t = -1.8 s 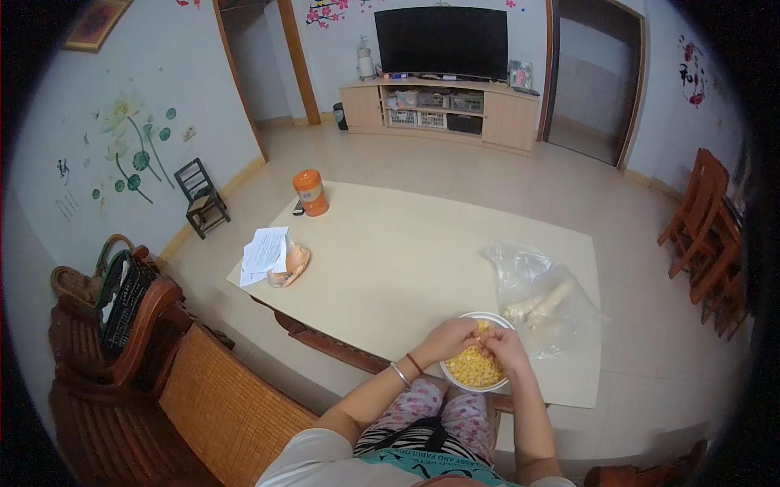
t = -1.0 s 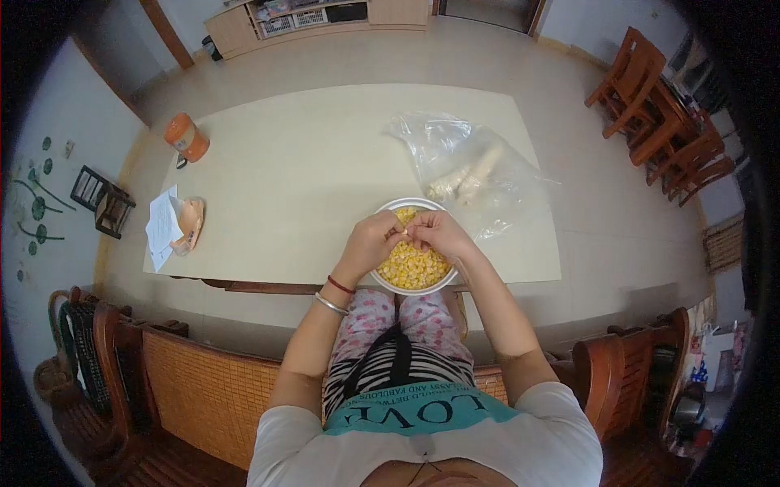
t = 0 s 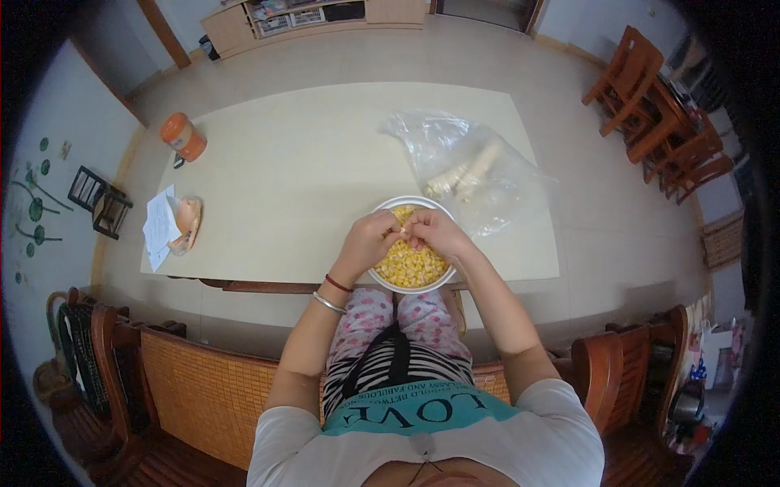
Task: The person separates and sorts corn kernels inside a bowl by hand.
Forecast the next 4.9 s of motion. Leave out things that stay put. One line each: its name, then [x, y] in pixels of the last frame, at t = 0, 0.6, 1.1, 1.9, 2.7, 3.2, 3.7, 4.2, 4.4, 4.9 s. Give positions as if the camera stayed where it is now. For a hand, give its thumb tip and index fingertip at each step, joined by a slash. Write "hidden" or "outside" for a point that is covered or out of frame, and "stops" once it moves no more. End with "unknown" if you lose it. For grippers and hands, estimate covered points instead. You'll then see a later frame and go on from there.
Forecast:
right hand: [407, 230]/[405, 233] [408, 228]/[404, 232] [405, 227]/[407, 228] [408, 232]/[408, 229] [430, 229]/[433, 227] [507, 190]/[509, 192] [426, 241]/[424, 236] [409, 263]/[407, 258] [416, 259]/[415, 254] [509, 182]/[490, 165]

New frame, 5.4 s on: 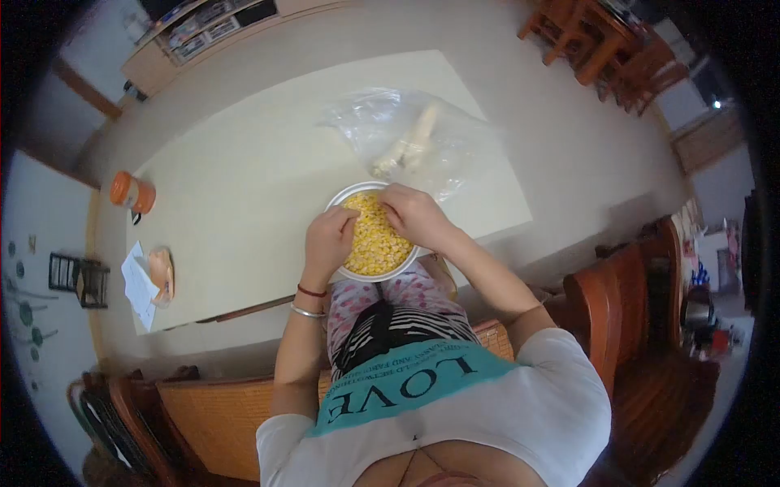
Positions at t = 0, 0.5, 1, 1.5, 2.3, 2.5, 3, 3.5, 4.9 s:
clear plastic bag with corn cobs: [411, 139] [411, 139] [411, 139] [395, 128] [395, 125] [391, 125] [410, 125] [430, 145] [430, 145]
left hand: [352, 219]/[354, 216] [357, 219]/[359, 217] [356, 220]/[358, 217] [356, 221]/[358, 219] [354, 217]/[355, 214] [355, 219]/[356, 216] [353, 218]/[354, 215] [355, 219]/[356, 216] [370, 230]/[370, 221]
right hand: [390, 205]/[385, 198] [384, 174]/[379, 149] [367, 166]/[361, 147] [420, 142]/[420, 142] [400, 114]/[406, 112] [402, 113]/[408, 112] [425, 144]/[426, 138] [397, 212]/[393, 202] [376, 231]/[375, 225]

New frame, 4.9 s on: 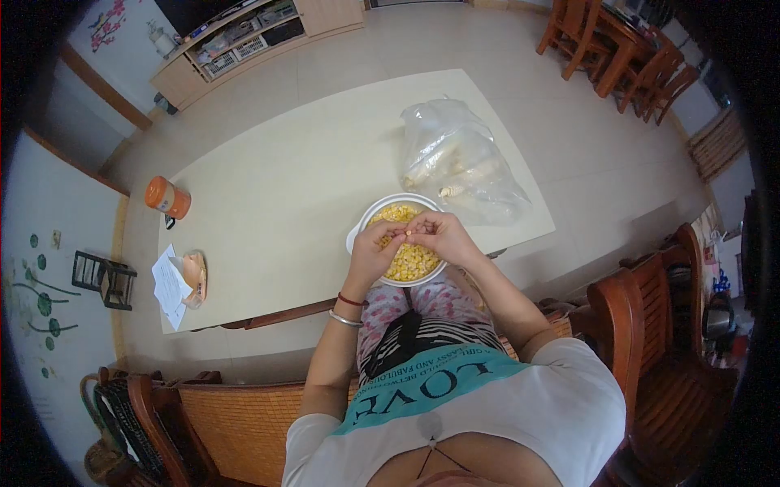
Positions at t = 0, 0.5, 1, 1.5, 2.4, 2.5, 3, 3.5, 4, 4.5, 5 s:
clear plastic bag with corn cobs: [458, 161] [458, 161] [458, 161] [431, 145] [443, 153] stops
left hand: [404, 237]/[404, 229] [404, 235]/[403, 226] [392, 229]/[392, 224] [393, 229]/[393, 225] [381, 225]/[383, 221] [382, 226]/[383, 222] [372, 223]/[377, 218] [378, 222]/[380, 214] [387, 223]/[390, 214] [390, 243]/[390, 246] [396, 246]/[399, 241]
right hand: [409, 238]/[408, 232] [413, 230]/[407, 224] [481, 211]/[479, 194] [448, 142]/[432, 117] [395, 225]/[399, 210] [393, 227]/[398, 216] [419, 227]/[416, 220] [402, 218]/[397, 209] [418, 205]/[419, 202] [424, 215]/[422, 210] [412, 239]/[412, 235]

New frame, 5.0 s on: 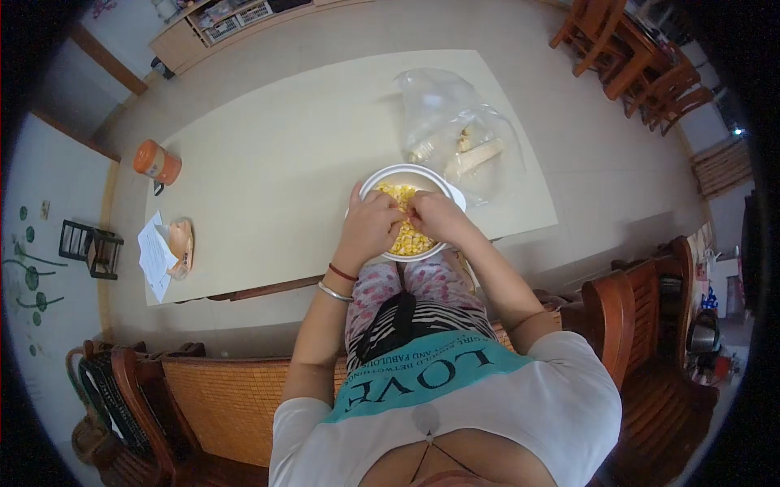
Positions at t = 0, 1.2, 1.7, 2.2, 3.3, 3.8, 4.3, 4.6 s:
left hand: [398, 224]/[401, 219] [390, 221]/[392, 222] [393, 221]/[396, 215] [400, 227]/[399, 226] [397, 225]/[399, 215] [398, 220]/[397, 216] [385, 209]/[390, 194] [384, 214]/[392, 197]
right hand: [414, 218]/[415, 214] [403, 218]/[403, 214] [460, 161]/[460, 164] [493, 157]/[494, 154] [455, 180]/[454, 180] [443, 190]/[442, 183] [399, 222]/[403, 210] [403, 243]/[399, 225]

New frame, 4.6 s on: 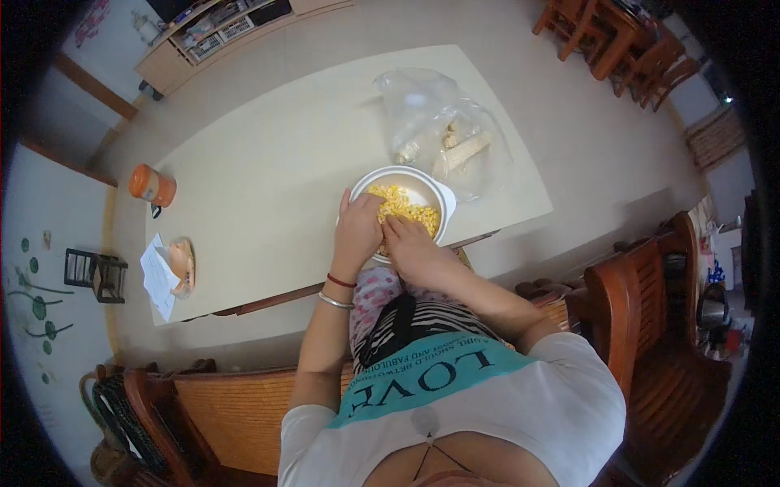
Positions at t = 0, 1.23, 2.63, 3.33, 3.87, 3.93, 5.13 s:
left hand: [374, 217]/[380, 200] [374, 214]/[378, 197] [378, 215]/[381, 206] [433, 218]/[429, 205] [429, 234]/[425, 223] [429, 235]/[426, 223] [393, 186]/[395, 183]
right hand: [395, 245]/[390, 227] [405, 238]/[399, 218] [416, 190]/[415, 189] [439, 204]/[434, 203] stops

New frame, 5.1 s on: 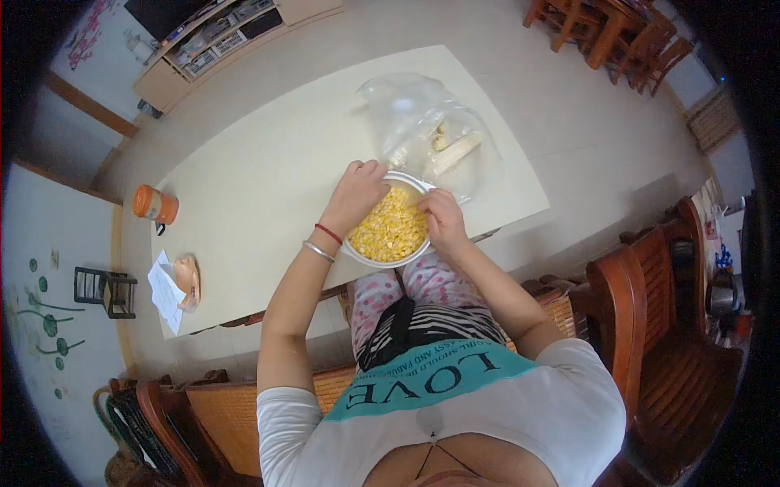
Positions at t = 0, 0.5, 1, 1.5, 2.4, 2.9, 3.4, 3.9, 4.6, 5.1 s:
left hand: [381, 194]/[383, 191] [383, 188]/[384, 182] [388, 190]/[391, 182] [387, 205]/[380, 197] [386, 215]/[380, 208] [385, 213]/[381, 210] [383, 214]/[380, 210] [385, 214]/[382, 211] [373, 205]/[372, 198] [367, 204]/[369, 199]
right hand: [430, 211]/[424, 208] [430, 211]/[423, 209] [429, 211]/[423, 208] [410, 203]/[408, 198] [393, 209]/[397, 208] [390, 209]/[394, 208] [394, 214]/[393, 211] [394, 213]/[396, 211] [462, 142]/[465, 143] [429, 164]/[426, 166]

